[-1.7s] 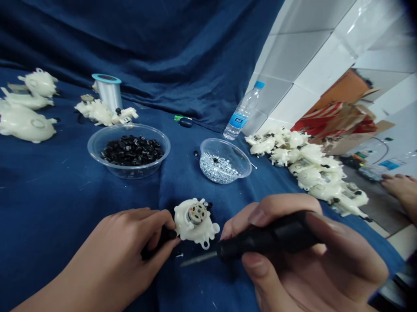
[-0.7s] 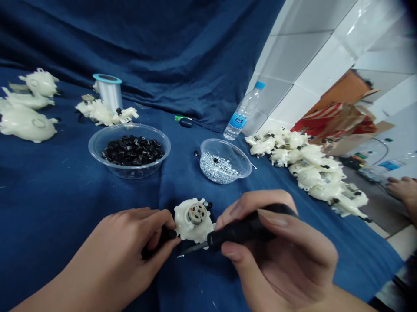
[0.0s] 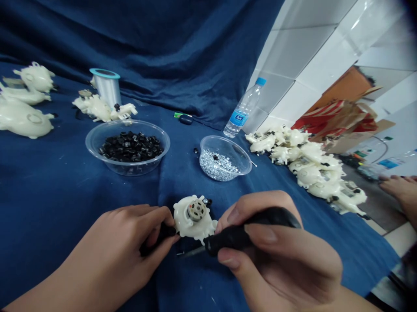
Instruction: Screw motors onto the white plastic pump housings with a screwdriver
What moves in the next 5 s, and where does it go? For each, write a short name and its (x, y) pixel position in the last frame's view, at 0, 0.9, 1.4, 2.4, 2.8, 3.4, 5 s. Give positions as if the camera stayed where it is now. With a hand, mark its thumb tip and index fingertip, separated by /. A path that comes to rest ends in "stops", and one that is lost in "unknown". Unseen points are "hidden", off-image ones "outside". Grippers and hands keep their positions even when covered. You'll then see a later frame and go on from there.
black-handled screwdriver: (228, 239) (223, 232) (219, 221) (213, 209) (220, 215) (243, 212) (286, 218)
left hand: (168, 232)/(159, 246) (173, 228)/(166, 239) (168, 231)/(170, 234) (168, 228)/(160, 244) (169, 226)/(165, 240) stops
right hand: (218, 241)/(232, 230) (211, 238)/(230, 221) (217, 227)/(226, 200) (199, 231)/(188, 230) (208, 233)/(195, 239) (226, 226)/(213, 240) (248, 240)/(241, 218)

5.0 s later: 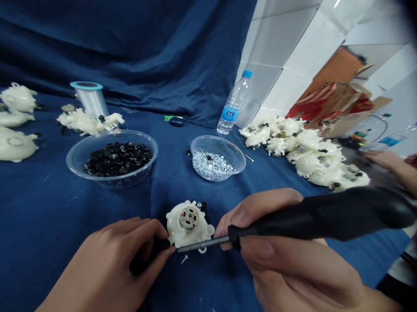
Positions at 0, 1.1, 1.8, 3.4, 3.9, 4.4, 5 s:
black-handled screwdriver: (267, 227) (206, 213) (180, 196) (202, 197) (220, 186) (222, 183) (242, 184)
white pump housing with motor: (188, 225) (182, 222) (176, 217) (189, 238) (217, 232) (223, 240) (223, 242)
small black plastic clip: (162, 244) (165, 240) (164, 246) hidden hidden hidden (193, 245)
small silver screw: (184, 259) (189, 254) hidden (191, 251) (183, 247) (182, 251) (176, 250)
left hand: (163, 244)/(159, 253) (166, 238)/(153, 255) (162, 236)/(149, 261) unknown
right hand: (229, 255)/(219, 231) (190, 253)/(184, 259) (176, 239)/(168, 256) (190, 265)/(190, 260) (211, 241)/(212, 238) (219, 253)/(219, 220) (225, 224)/(221, 198)

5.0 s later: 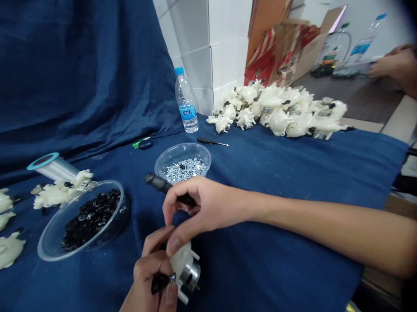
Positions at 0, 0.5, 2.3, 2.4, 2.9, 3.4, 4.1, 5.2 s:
black-handled screwdriver: (186, 198) (179, 174) (185, 203) (185, 203) (186, 202) (186, 204) (188, 182) (221, 224)
white pump housing with motor: (183, 267) (171, 258) (157, 246) (156, 246) (158, 244) (158, 245) (164, 243) (174, 249)
small black plastic clip: (160, 281) (142, 260) (127, 252) (125, 252) (124, 250) (132, 249) (139, 248) (152, 267)
small silver screw: (173, 277) (154, 257) (140, 246) (139, 247) (138, 245) (145, 244) hidden (163, 262)
left hand: (171, 269)/(169, 278) (153, 248)/(152, 265) (141, 235)/(141, 252) (141, 238)/(139, 248) (135, 237)/(136, 242) (143, 239)/(147, 242) (151, 235)/(152, 247) (158, 255)/(162, 253)
right hand: (166, 256)/(168, 224) (177, 198)/(162, 153) (164, 261)/(173, 203) (164, 261)/(174, 203) (166, 261)/(176, 201) (165, 262)/(175, 202) (158, 199)/(174, 180) (227, 212)/(209, 210)

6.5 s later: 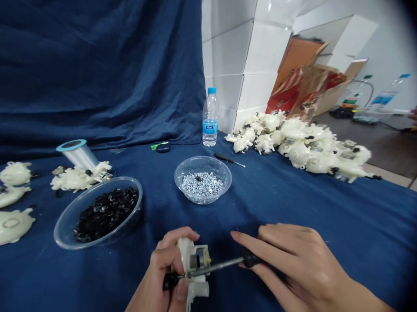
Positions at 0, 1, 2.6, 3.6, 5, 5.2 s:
black-handled screwdriver: (249, 258) (249, 261) (250, 259) (255, 259) (219, 251) (219, 251)
white pump housing with motor: (194, 269) (193, 270) (193, 269) (202, 275) (191, 269) (191, 270)
small black plastic clip: (171, 280) (171, 281) (172, 278) (182, 282) (169, 259) (170, 260)
left hand: (181, 271)/(184, 270) (179, 268)/(184, 272) (180, 264)/(187, 252) (195, 282)/(207, 251) (174, 254)/(180, 222) (174, 256)/(188, 241)
right hand: (258, 252)/(235, 236) (258, 253)/(236, 240) (268, 255)/(252, 247) (263, 259)/(250, 248) (197, 273)/(194, 250) (197, 272)/(194, 251)

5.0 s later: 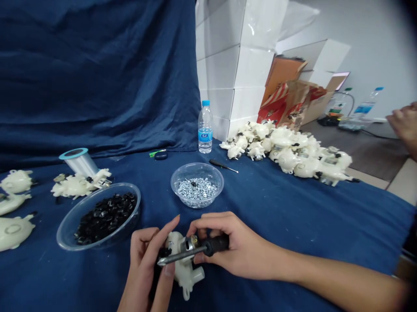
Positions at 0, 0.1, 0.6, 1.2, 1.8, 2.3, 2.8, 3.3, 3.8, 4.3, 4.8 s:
black-handled screwdriver: (208, 247) (209, 247) (211, 241) (211, 239) (206, 218) (213, 201) (220, 196) (220, 205) (221, 211) (222, 217) (222, 220)
white pump housing with motor: (183, 263) (183, 264) (184, 258) (188, 255) (181, 249) (182, 248) (183, 248) (183, 247) (183, 247) (182, 239) (161, 221)
small black plastic clip: (164, 254) (164, 255) hidden hidden (164, 241) (164, 239) (165, 240) (165, 239) (165, 238) hidden hidden
left hand: (168, 250)/(174, 221) (168, 252)/(180, 238) (165, 252)/(174, 255) (164, 253)/(175, 249) (160, 247)/(168, 234) (159, 245)/(167, 232) (161, 245)/(169, 229) (160, 245)/(167, 232) (161, 244)/(170, 230) (164, 247)/(170, 226) (164, 252)/(172, 244)
right hand: (188, 267)/(186, 247) (189, 266)/(187, 248) (190, 256)/(187, 241) (194, 256)/(188, 229) (208, 220)/(199, 215) (217, 210)/(223, 196) (229, 195)/(236, 192) (230, 180)/(233, 199) (227, 184)/(235, 200) (225, 190)/(236, 203) (223, 189)/(236, 203)

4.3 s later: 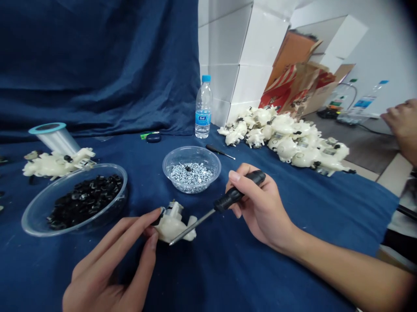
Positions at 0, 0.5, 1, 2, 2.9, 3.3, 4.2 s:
black-handled screwdriver: (222, 204) (221, 206) (223, 202) (226, 203) (258, 216) (193, 196) (169, 230)
white pump housing with motor: (173, 225) (150, 206) (150, 206) (158, 212) (159, 242) (139, 252) (147, 259)
small black plastic clip: hidden hidden hidden (144, 213) (132, 221) (125, 226) (121, 222)
left hand: (152, 234)/(160, 212) (153, 239)/(162, 231) (162, 254)/(173, 244) (142, 219)/(143, 205) (165, 252)/(162, 235) (118, 226)/(131, 219) (124, 228)/(119, 212)
right hand: (227, 173)/(238, 189) (225, 172)/(238, 189) (228, 168)/(241, 187) (231, 169)/(241, 188) (249, 151)/(252, 188) (161, 247)/(158, 215) (155, 273)/(136, 236)

